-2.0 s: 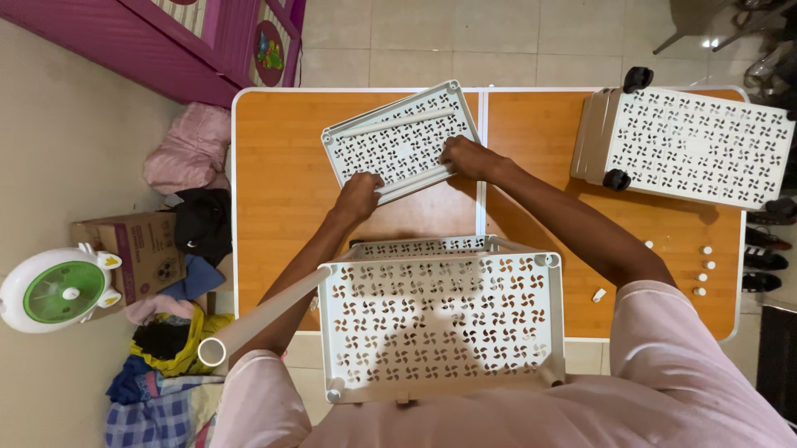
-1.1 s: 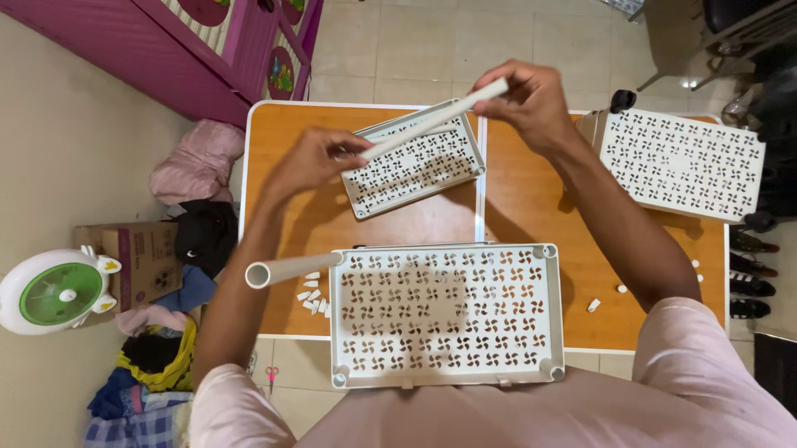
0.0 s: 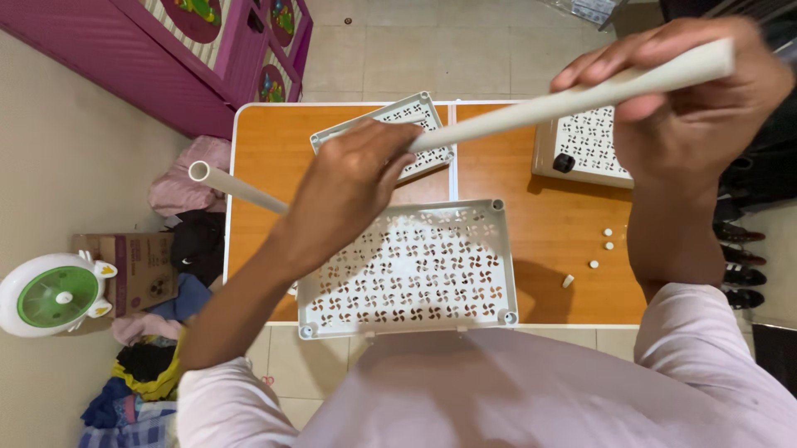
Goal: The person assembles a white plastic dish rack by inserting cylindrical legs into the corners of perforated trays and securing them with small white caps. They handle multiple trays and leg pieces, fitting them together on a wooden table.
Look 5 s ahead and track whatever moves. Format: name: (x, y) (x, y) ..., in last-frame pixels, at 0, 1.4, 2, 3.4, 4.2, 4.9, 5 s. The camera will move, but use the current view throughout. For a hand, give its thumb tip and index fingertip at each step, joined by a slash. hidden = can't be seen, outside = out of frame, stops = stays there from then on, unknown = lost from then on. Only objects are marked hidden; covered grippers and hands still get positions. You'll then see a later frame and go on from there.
white plastic tube leg: (560, 103) (544, 190) (539, 180) (533, 190) (543, 204) (549, 205) (552, 202)
left hand: (412, 158)/(416, 132) (506, 213)/(513, 200) (505, 221)/(507, 203) (506, 224)/(510, 212) (513, 231)/(510, 225) (505, 239)/(507, 224) (503, 239)/(507, 230)
right hand: (636, 100)/(642, 50) (562, 197)/(553, 175) (535, 198)/(523, 185) (522, 211)/(515, 200) (528, 219)/(513, 213) (536, 223)/(517, 218) (536, 221)/(523, 219)

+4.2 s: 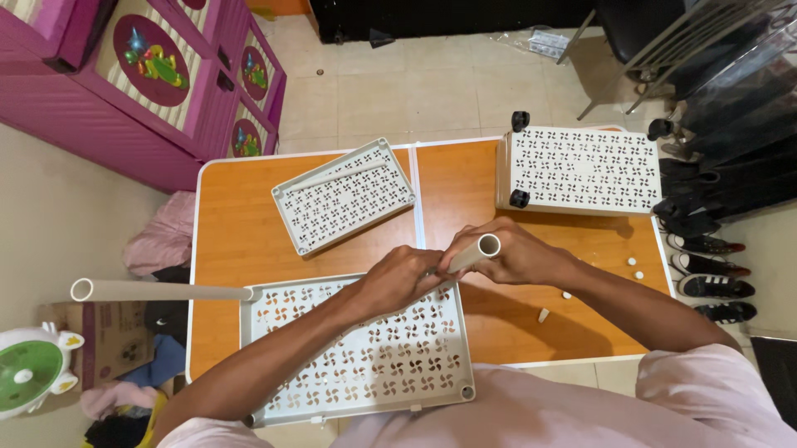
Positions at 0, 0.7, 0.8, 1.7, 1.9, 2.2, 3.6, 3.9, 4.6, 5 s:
white plastic tube leg: (336, 177) (336, 177) (336, 177) (336, 177) (336, 177) (342, 172) (350, 204) (349, 177) (345, 89) (414, 242)
left hand: (450, 282)/(449, 275) (445, 290)/(447, 274) (445, 289)/(449, 279) (416, 272)/(417, 234) (377, 218)/(368, 200) (345, 156)/(330, 150) (316, 227)/(314, 217) (319, 209)/(315, 197) (317, 141)/(308, 122) (321, 229)/(329, 212)
right hand: (460, 271)/(443, 267) (466, 276)/(444, 273) (465, 274)/(450, 274) (469, 241)/(444, 223) (438, 204)/(427, 181) (379, 160)/(376, 138) (376, 192)/(373, 189) (383, 158)/(379, 154) (416, 60)/(431, 37) (433, 419)/(452, 340)

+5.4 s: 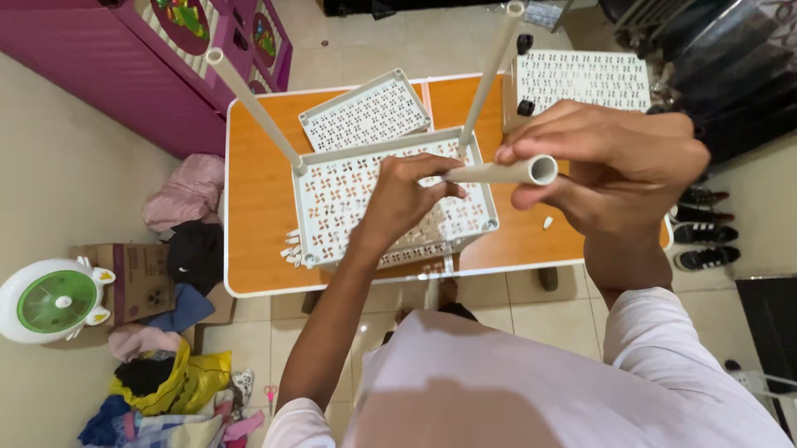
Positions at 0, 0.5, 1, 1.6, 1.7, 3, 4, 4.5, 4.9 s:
white plastic tube leg: (492, 173) (520, 198) (529, 192) (513, 200) (509, 199) (529, 184) (553, 176) (601, 177) (636, 171)
white wheeled rack assembly: (389, 199) (389, 199) (393, 199) (395, 202) (393, 200) (391, 197) (409, 193) (441, 182) (467, 168)
left hand: (455, 188)/(462, 164) (484, 228)/(492, 214) (493, 227)/(495, 211) (494, 232)/(494, 219) (494, 232)/(496, 218) (492, 235)/(490, 223) (520, 220)/(513, 212) (543, 220)/(540, 214) (570, 209)/(563, 207)
right hand: (504, 181)/(524, 136) (529, 186)/(537, 154) (538, 192)/(532, 168) (511, 219)/(501, 207) (509, 217)/(501, 207) (506, 218)/(503, 209) (523, 213)/(514, 205) (556, 205)/(552, 197) (574, 200)/(577, 187)

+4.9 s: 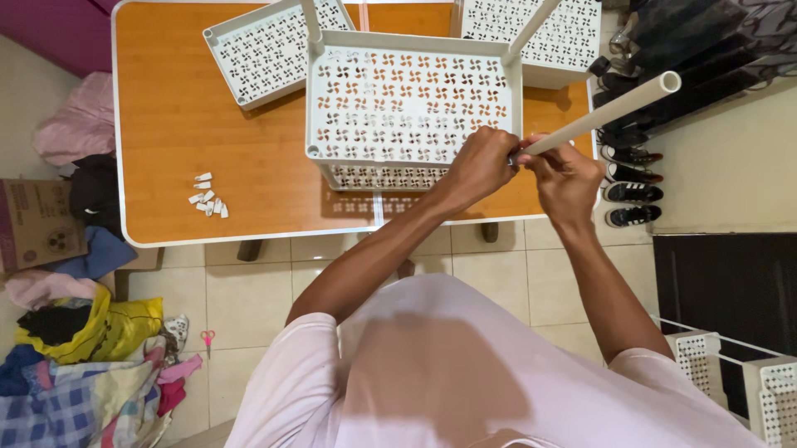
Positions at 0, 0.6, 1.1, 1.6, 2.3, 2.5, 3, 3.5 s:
white plastic tube leg: (595, 118) (576, 149) stops
white wheeled rack assembly: (415, 103) (420, 105) (441, 103) stops
shallow white perforated tray: (274, 52) (274, 52) (274, 52) (274, 52) (274, 52) outside (233, 33) (256, 47)
white plastic tube leg: hidden hidden hidden hidden hidden hidden (289, 110) (246, 78)
left hand: (521, 159)/(514, 156) (511, 177)/(511, 141) (372, 139)/(351, 85) (196, 114)/(162, 77) (269, 114)/(266, 108) (261, 116)/(269, 111) (244, 109)/(256, 101) (211, 99)/(214, 83)
right hand: (526, 150)/(530, 134) (535, 164)/(575, 136) (441, 146)/(466, 115) (237, 111)/(242, 73) (308, 98)/(309, 78) (322, 107)/(319, 89) (322, 116)/(319, 107) (280, 71)/(263, 52)

